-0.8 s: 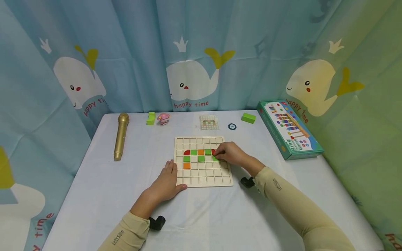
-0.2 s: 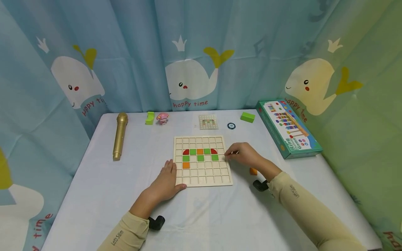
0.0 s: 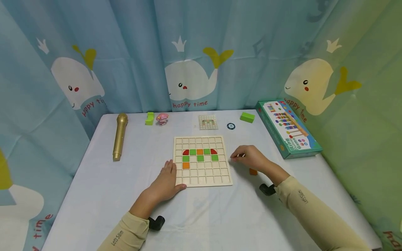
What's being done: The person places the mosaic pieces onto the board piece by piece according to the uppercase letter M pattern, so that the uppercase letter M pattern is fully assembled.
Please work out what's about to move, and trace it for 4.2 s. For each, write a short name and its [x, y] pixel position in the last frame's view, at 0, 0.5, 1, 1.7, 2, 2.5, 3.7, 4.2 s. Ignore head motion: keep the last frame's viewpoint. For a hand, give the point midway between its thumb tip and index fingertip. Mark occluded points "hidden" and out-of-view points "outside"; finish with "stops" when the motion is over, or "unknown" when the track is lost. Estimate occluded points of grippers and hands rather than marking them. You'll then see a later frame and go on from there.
orange square mosaic tile: [253, 172] [253, 172] [253, 171] [253, 170] [249, 170] [241, 167] [222, 164] [215, 164]
right hand: [239, 159] [256, 165] [260, 171] [261, 170] [258, 168] [249, 165] [229, 162] [222, 162]

